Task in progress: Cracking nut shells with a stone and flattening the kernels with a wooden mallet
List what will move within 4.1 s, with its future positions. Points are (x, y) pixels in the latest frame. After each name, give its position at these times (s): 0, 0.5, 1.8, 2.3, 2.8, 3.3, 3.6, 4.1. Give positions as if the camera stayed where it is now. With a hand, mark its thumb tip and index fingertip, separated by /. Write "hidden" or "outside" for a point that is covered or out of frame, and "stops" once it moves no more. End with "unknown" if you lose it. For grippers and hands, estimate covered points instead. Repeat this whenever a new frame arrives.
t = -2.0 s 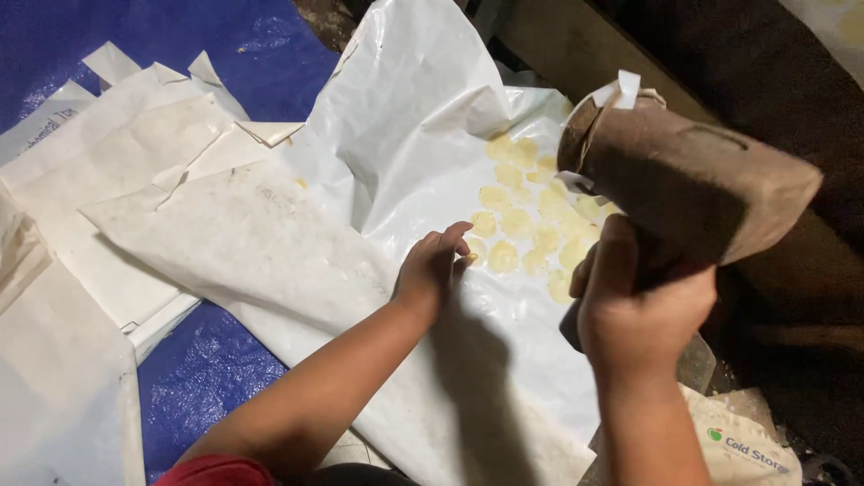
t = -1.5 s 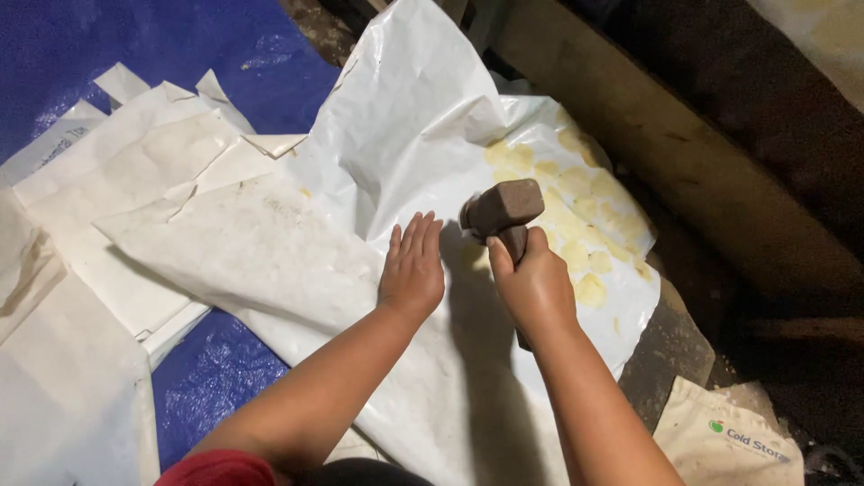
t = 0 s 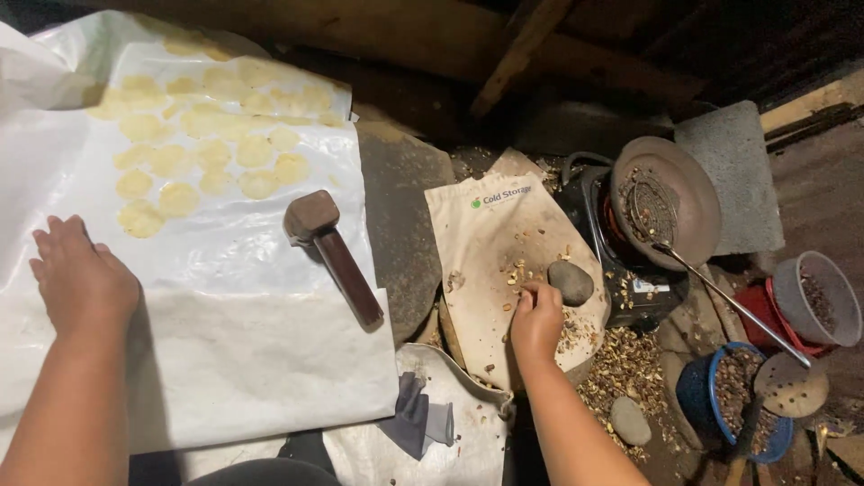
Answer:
wooden mallet: (332, 254) (332, 254) (201, 174) (325, 233) (334, 244) (325, 224) stops
long-handled wire strainer: (668, 251) (668, 251) (668, 251) (668, 251) (668, 266) (693, 251) (698, 256) (591, 296)
left hand: (96, 256)/(75, 225) (318, 322)/(338, 331) (128, 228)/(125, 217) (168, 233)/(176, 225) (339, 204)/(348, 180) (617, 380)/(617, 338) (557, 293)/(550, 248) (548, 312)/(524, 245)
right hand: (526, 298)/(526, 288) (468, 285)/(475, 281) (179, 193)/(216, 186) (358, 262)/(381, 246) (739, 322)/(774, 333) (711, 328)/(694, 316) (719, 341)/(708, 324) (679, 421)/(663, 374)

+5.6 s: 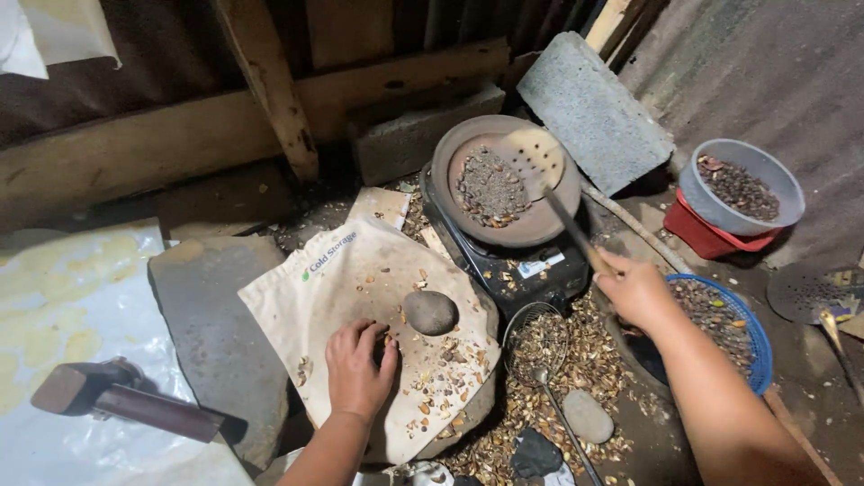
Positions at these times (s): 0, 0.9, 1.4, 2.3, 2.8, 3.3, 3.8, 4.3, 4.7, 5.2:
round dark grey stone: (431, 312) (431, 312) (431, 312) (431, 312) (411, 322) (413, 345) (420, 337) (395, 333) (399, 329) (373, 347)
perforated metal spatula: (551, 192) (524, 213) (559, 178) (733, 299) (637, 384) (637, 384) (637, 384) (637, 384) (637, 384) hidden
left hand: (393, 345)/(383, 327) (394, 347)/(380, 325) (390, 348)/(381, 327) (376, 349)/(368, 330) (379, 354)/(374, 351) (353, 357)/(348, 350) (386, 342)/(376, 344) (351, 364)/(345, 344) (347, 358)/(345, 353) (343, 369)/(340, 349)
right hand: (599, 283)/(599, 257) (585, 255)/(568, 247) (606, 275)/(608, 249) (686, 384)/(695, 393) (417, 353)/(400, 306) (395, 364)/(391, 330) (402, 347)/(410, 322) (374, 348)/(376, 317) (386, 343)/(391, 314) (365, 367)/(357, 335)

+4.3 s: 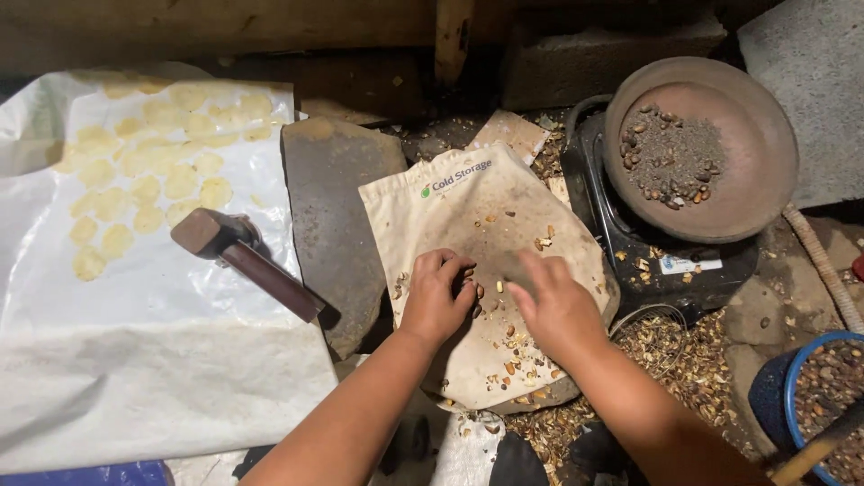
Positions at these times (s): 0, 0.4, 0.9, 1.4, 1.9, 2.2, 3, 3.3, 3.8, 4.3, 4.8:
round dark grey stone: (524, 273) (524, 270) (496, 278) (511, 279) (496, 255) (499, 277) (506, 280) (495, 268) (500, 258) (489, 264) (502, 261)
left hand: (473, 287)/(471, 266) (470, 280)/(470, 275) (465, 289)/(466, 270) (481, 287)/(473, 278) (463, 280)/(461, 274) (471, 282)/(462, 274) (474, 283)/(465, 280) (476, 290)/(462, 264) (455, 280)/(464, 260) (455, 278)/(455, 253) (474, 283)/(466, 263)
right hand: (510, 281)/(517, 251) (518, 280)/(528, 253) (493, 296)/(491, 262) (506, 293)/(515, 263) (494, 268)/(499, 241) (492, 289)/(495, 259) (503, 302)/(503, 269) (496, 288)/(496, 257) (492, 270)/(500, 242) (489, 276)/(500, 250) (500, 278)/(511, 240)

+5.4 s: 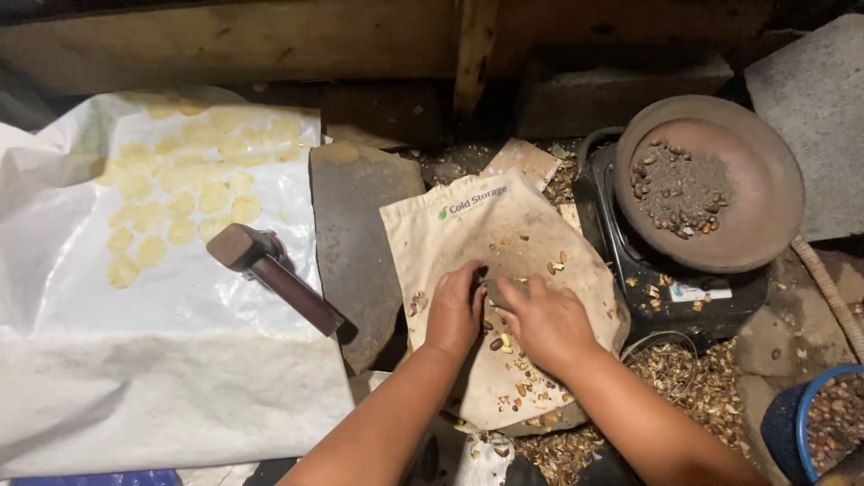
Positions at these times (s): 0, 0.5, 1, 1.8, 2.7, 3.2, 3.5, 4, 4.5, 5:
round dark grey stone: (505, 294) (514, 271) (520, 290) (503, 284) (496, 280) (544, 263) stops
left hand: (481, 293)/(481, 262) (479, 309)/(483, 292) (491, 296)/(482, 262) (475, 287)/(471, 260) (469, 302)/(473, 287) (497, 330)/(495, 320) (498, 324)/(498, 316) (512, 327)/(513, 330) (490, 336)/(493, 324) (462, 302)/(456, 320)
right hand: (507, 314)/(501, 286) (512, 284)/(522, 261) (521, 306)/(523, 274) (498, 307)/(485, 277) (491, 301)/(488, 276) (514, 321)/(513, 319) (541, 318)/(540, 315) (524, 341)/(528, 331) (511, 310)/(510, 308) (524, 327)/(517, 319)

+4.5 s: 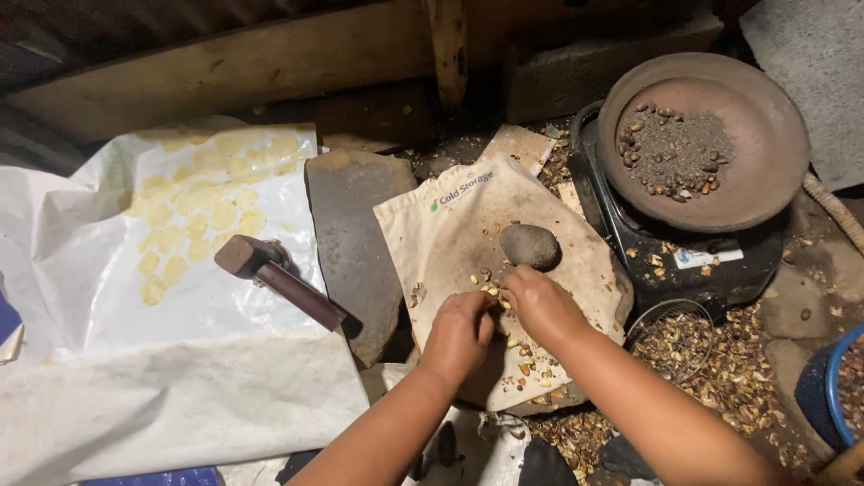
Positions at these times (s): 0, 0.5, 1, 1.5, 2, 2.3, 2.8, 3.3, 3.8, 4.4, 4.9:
wooden mallet: (273, 275) (273, 275) (273, 275) (273, 275) (273, 275) (273, 275) (273, 275) (273, 275) (273, 275) (273, 275) (294, 277)
handful of pale nut kernels: (491, 302) (491, 302) hidden hidden hidden hidden hidden (460, 302) (432, 292) hidden hidden
left hand: (488, 319)/(490, 307) (458, 289)/(455, 307) (471, 285)/(476, 281) (445, 259)/(453, 257) (486, 292)/(496, 288) (486, 285)/(468, 288) (434, 275)/(448, 271) (455, 278)/(472, 282) (422, 265)/(441, 255) (188, 132)/(211, 121) (251, 227)/(254, 218)
right hand: (510, 294)/(510, 292) (521, 307)/(514, 301) (502, 319)/(498, 312) (515, 313)/(508, 301) (517, 341)/(517, 332) (535, 300)/(524, 306) (490, 283)/(491, 281) (477, 274)/(473, 269) (496, 286)/(502, 277) (332, 261)/(338, 253) (314, 289)/(338, 273)

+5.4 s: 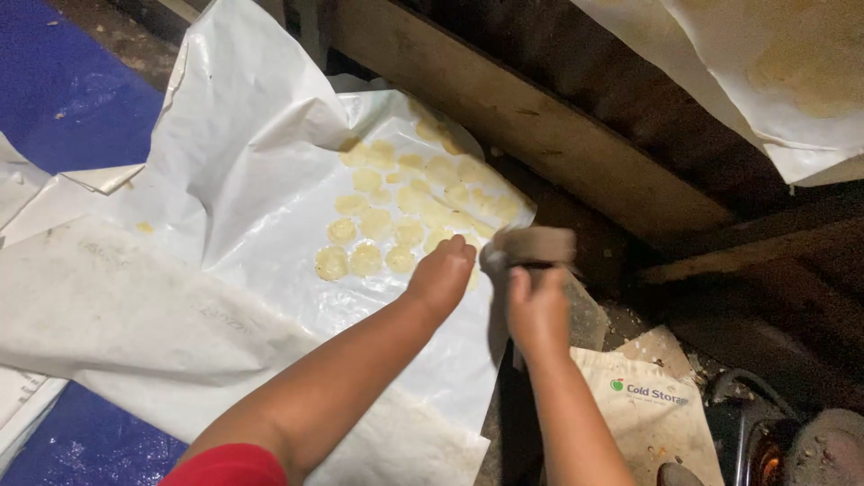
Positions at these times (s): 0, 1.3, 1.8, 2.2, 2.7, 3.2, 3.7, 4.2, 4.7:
wooden mallet: (529, 266) (536, 259) (521, 281) (588, 290) (504, 306) (599, 291) (531, 292) (506, 312) (481, 324)
left hand: (470, 263)/(466, 262) (425, 291)/(425, 281) (443, 285)/(445, 285) (477, 293)/(486, 267) (438, 297)/(433, 266) (481, 298)/(489, 275) (420, 297)/(426, 290) (451, 310)/(448, 306) (428, 307)/(425, 295)
right hand: (514, 273)/(547, 276) (526, 259)/(544, 269) (513, 284)/(546, 286) (557, 299)/(549, 314) (493, 313)/(525, 308) (573, 306)/(570, 314) (512, 296)/(547, 298) (493, 319)/(532, 317) (473, 338)/(512, 325)

